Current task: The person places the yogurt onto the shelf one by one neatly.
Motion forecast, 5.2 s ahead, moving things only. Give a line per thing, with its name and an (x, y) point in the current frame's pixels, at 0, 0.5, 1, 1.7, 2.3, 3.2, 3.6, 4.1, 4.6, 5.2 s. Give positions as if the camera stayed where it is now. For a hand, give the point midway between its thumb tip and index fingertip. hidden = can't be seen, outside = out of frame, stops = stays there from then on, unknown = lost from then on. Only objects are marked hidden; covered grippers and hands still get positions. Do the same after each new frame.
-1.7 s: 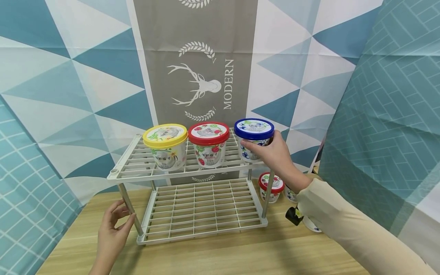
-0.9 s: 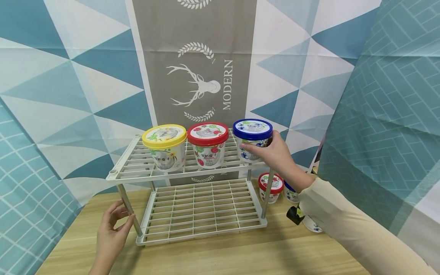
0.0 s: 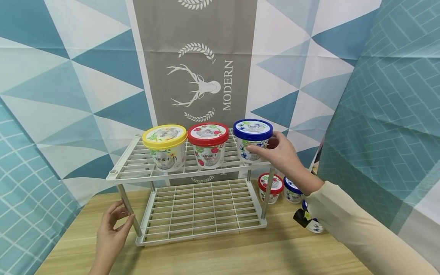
blue-lidded yogurt cup: (314, 219) (314, 219) (314, 219) (314, 219) (314, 219) (314, 219) (314, 219) (314, 219) (319, 211) (319, 211)
right hand: (255, 140) (268, 141) (290, 151) (312, 174) (325, 190) (335, 207) (337, 213) (330, 218) (326, 220) (322, 218)

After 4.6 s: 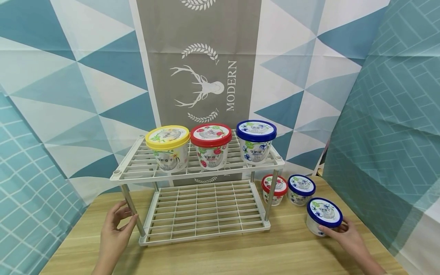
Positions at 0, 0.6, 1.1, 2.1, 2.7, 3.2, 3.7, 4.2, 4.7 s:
blue-lidded yogurt cup: (322, 217) (323, 217) (323, 217) (323, 217) (322, 217) (318, 217) (314, 218) (309, 220) (305, 222)
right hand: (332, 223) (327, 221) (324, 218) (324, 219) (324, 219) (320, 219) (314, 220) (310, 222) (305, 224)

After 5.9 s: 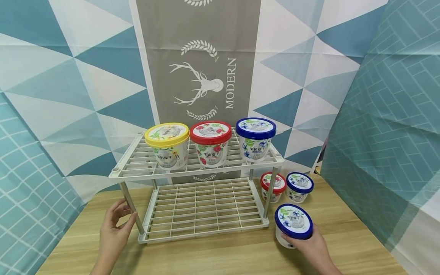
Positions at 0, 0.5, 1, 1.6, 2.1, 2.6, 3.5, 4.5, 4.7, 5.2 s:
blue-lidded yogurt cup: (293, 225) (285, 227) (277, 227) (267, 226) (260, 226) (253, 225) (244, 222) (235, 218) (234, 218) (229, 217)
right hand: (292, 229) (285, 231) (277, 231) (267, 231) (259, 231) (252, 228) (242, 227) (232, 223) (230, 222) (226, 221)

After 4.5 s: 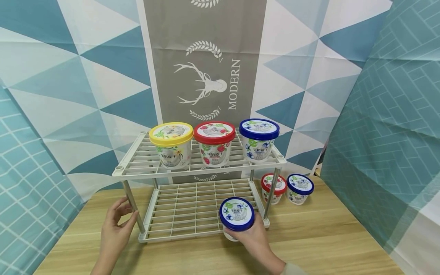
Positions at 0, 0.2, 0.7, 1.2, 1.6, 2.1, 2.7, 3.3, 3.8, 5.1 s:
blue-lidded yogurt cup: (236, 218) (235, 218) (230, 217) (229, 216) (228, 215) (226, 214) (224, 213) (220, 212) (218, 211) (212, 209)
right hand: (233, 223) (231, 222) (227, 222) (225, 220) (224, 220) (223, 218) (220, 216) (216, 214) (214, 213) (208, 212)

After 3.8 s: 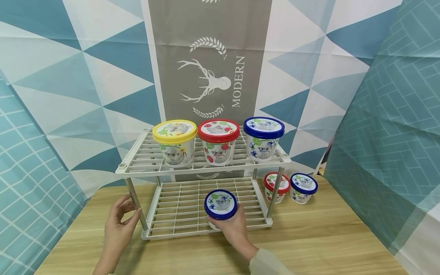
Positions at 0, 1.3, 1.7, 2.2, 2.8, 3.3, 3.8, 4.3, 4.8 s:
blue-lidded yogurt cup: (221, 209) (215, 208) (213, 208) (212, 208) stops
right hand: (217, 212) (210, 211) (209, 211) (207, 210) (206, 211) (205, 212) stops

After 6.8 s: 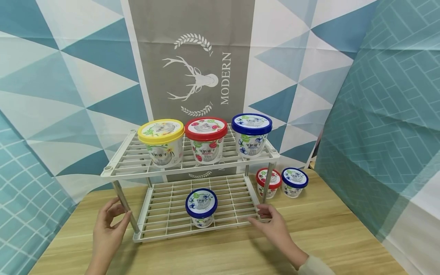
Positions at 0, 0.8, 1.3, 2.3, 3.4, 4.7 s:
right hand: (250, 214) (297, 204) (305, 198) (301, 191) (297, 189) (295, 187)

